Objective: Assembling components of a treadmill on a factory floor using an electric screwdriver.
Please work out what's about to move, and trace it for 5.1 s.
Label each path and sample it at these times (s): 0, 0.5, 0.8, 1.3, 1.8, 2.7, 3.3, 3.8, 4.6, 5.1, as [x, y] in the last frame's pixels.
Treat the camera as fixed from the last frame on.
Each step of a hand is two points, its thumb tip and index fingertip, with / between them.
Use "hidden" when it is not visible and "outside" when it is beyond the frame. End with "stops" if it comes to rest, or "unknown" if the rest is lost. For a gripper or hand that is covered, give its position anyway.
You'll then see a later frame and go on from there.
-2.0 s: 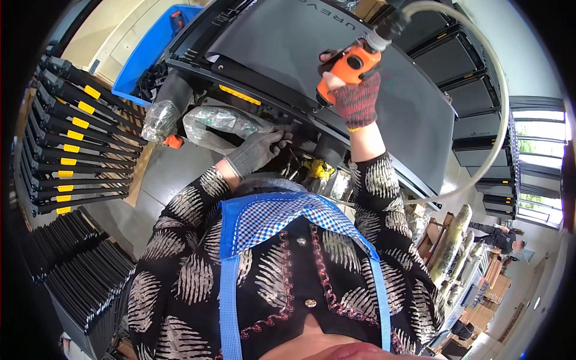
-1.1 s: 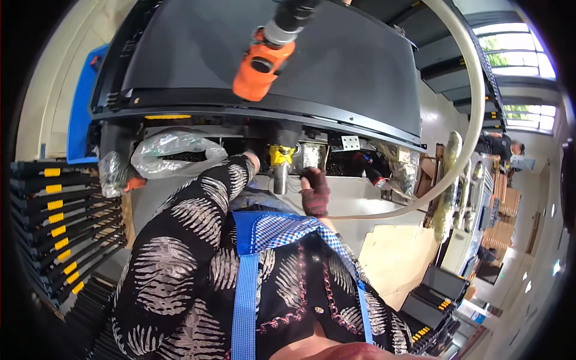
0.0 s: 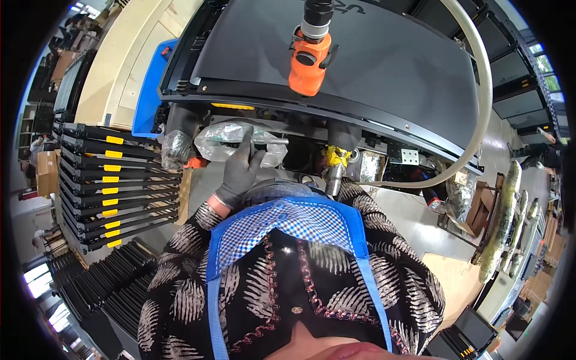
metal socket wrench: [268, 141] [277, 164] [280, 182] [284, 189] [272, 181] [271, 177] hidden hidden hidden hidden
small metal nut: hidden hidden [355, 166] [334, 160] [311, 155] [303, 145] hidden hidden hidden hidden
left hand: [268, 152]/[259, 131] [285, 153]/[295, 157] [306, 156]/[308, 163] [319, 157]/[315, 163] [303, 164]/[309, 174] [300, 146]/[308, 163] [302, 113]/[308, 117] [311, 110]/[312, 109] [322, 106]/[321, 100] [316, 106]/[315, 96]
right hand: [335, 179]/[335, 172] [327, 166]/[330, 160] [356, 168]/[355, 164] [338, 164]/[338, 156] [316, 163]/[313, 157] [306, 150]/[301, 143] [309, 131]/[308, 111] [308, 138]/[314, 121] [300, 66]/[307, 45] [296, 65]/[301, 46]

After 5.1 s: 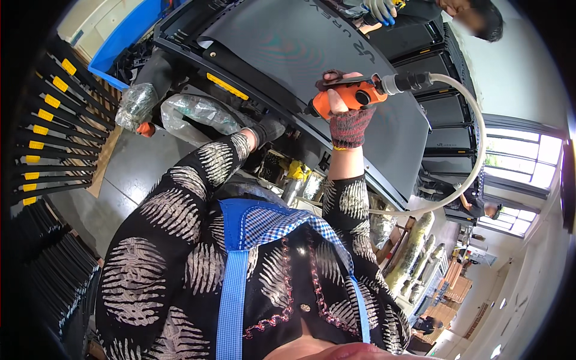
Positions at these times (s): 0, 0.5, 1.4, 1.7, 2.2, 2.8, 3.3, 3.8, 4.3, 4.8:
orange pneumatic screwdriver: [349, 96] [374, 143] [352, 284] [372, 268] [404, 253] [419, 244] [434, 200] [432, 201] [434, 200] [422, 236]
left hand: [290, 117]/[291, 108] [268, 147]/[262, 152] [279, 169]/[283, 172] [308, 194]/[307, 201] [355, 214]/[352, 212] [395, 197]/[397, 199] [364, 214]/[369, 213] [361, 194]/[358, 200] [357, 193]/[356, 199] [366, 197]/[366, 199]
right hand: [331, 89]/[346, 77] [357, 134]/[379, 120] [356, 292]/[374, 286] [372, 279]/[391, 270] [403, 261]/[417, 251] [417, 239]/[427, 242] [433, 194]/[437, 191] [429, 193]/[431, 190] [434, 195]/[441, 190] [421, 241]/[433, 232]

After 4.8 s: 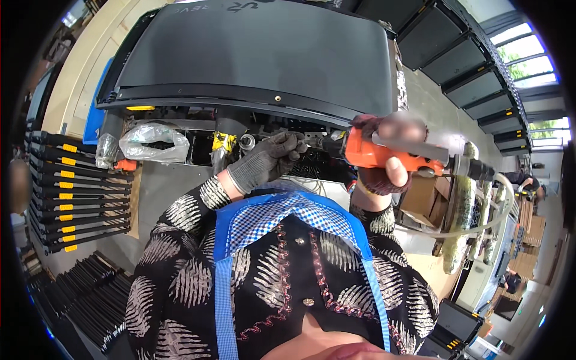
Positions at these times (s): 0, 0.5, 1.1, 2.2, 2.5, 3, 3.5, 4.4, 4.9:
orange pneumatic screwdriver: [389, 152] [355, 157] [299, 69] [289, 54] [213, 63] [97, 133] [78, 130] [102, 66] [99, 71]
left hand: [290, 135]/[299, 138] [284, 133]/[290, 134] [268, 109]/[279, 109] [180, 136]/[188, 137] [174, 142]/[181, 147] [144, 138]/[156, 141] [140, 138]/[151, 133] [158, 110]/[160, 96] [160, 120]/[164, 101]
right hand: [391, 161]/[407, 135] [358, 160]/[373, 140] [291, 59]/[313, 47] [295, 44]/[316, 37] [239, 49]/[266, 28] [133, 128]/[133, 103] [107, 128]/[109, 103] [105, 71]/[103, 62] [101, 77]/[98, 68]

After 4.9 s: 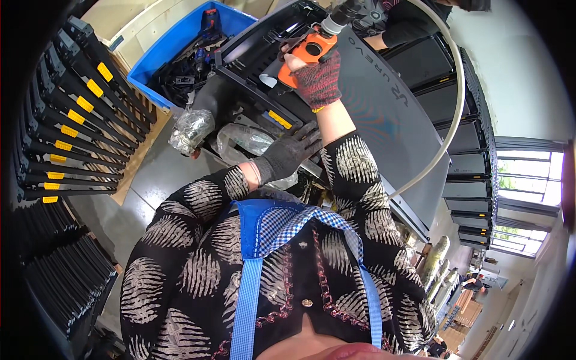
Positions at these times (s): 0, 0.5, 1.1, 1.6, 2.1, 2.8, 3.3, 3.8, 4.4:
orange pneumatic screwdriver: [306, 57] [320, 61] [386, 242] [343, 238] stops
steel treadmill roller: hidden hidden hidden hidden hidden hidden hidden [228, 345] [255, 357]
left hand: [306, 155]/[322, 141] [304, 154]/[324, 141] [310, 150]/[327, 131] [329, 145]/[353, 142] [327, 136]/[353, 134] [373, 169]/[390, 168] [409, 253]/[418, 248] [383, 336]/[392, 329] [364, 301]/[367, 297]
right hand: [286, 55]/[295, 43] [300, 60]/[310, 40] [387, 235]/[394, 233] [341, 232]/[344, 235] [282, 247]/[283, 244] [272, 358]/outside [225, 352]/[216, 352] [215, 344]/[202, 344] [256, 349]/[256, 347]

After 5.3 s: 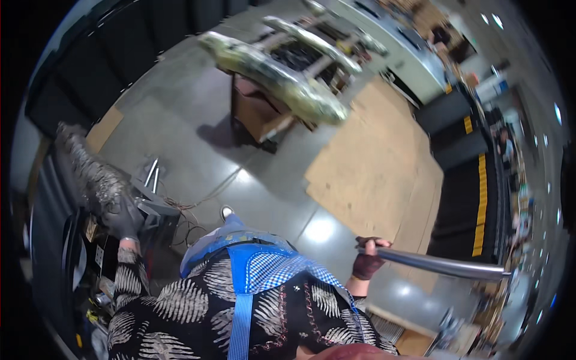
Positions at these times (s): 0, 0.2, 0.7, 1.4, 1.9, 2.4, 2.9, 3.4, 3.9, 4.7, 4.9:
steel treadmill roller: [432, 263] [391, 153] [150, 56] [68, 110] [46, 140] [42, 157] [66, 222] [72, 211] stops
left hand: [127, 200]/[110, 199] [126, 205]/[107, 211] [104, 214]/[90, 227] [65, 235]/[66, 234] [63, 223]/[65, 235] [77, 232]/[77, 245] [80, 233]/[80, 239] [87, 230]/[86, 236] [127, 251]/[128, 256] [137, 242]/[139, 245] [138, 245]/[138, 247]
right hand: [367, 241]/[376, 241] [316, 167]/[328, 164] [182, 106]/[186, 100] [102, 84]/[101, 77] [56, 129]/[51, 129] [51, 156]/[46, 164] [49, 156]/[47, 160] [53, 146]/[50, 150] [96, 169]/[95, 166] [104, 174]/[99, 173] [104, 173]/[100, 171]

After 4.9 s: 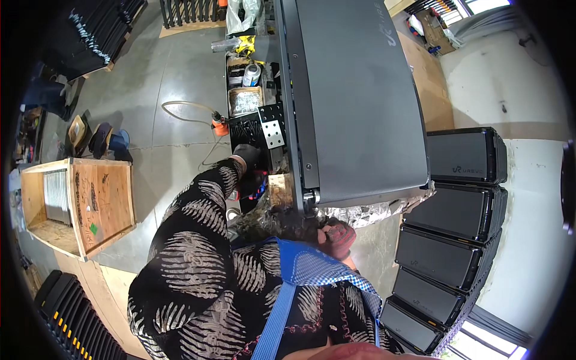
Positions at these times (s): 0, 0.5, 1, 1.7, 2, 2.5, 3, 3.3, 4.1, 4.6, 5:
black bolts: hidden hidden [252, 133] [259, 235] [223, 240] [192, 224] [185, 221] [194, 215] [193, 216] [192, 215] [186, 201]
left hand: [257, 157]/[257, 153] [255, 155]/[253, 154] [251, 133]/[255, 137] [254, 234]/[254, 224] [224, 247]/[231, 237] [197, 232]/[208, 225] [194, 225]/[200, 217] [200, 222]/[205, 214] [199, 222]/[202, 212] [195, 219]/[200, 212] [188, 214]/[188, 196]
right hand: [320, 230]/[325, 231] [319, 229]/[325, 229] [324, 225]/[328, 224] [268, 246]/[268, 245] [233, 257]/[231, 250] [205, 159]/[207, 152] [248, 95]/[251, 96] [248, 99]/[251, 98] [249, 90]/[257, 88] [244, 83]/[251, 78] [195, 136]/[198, 138]

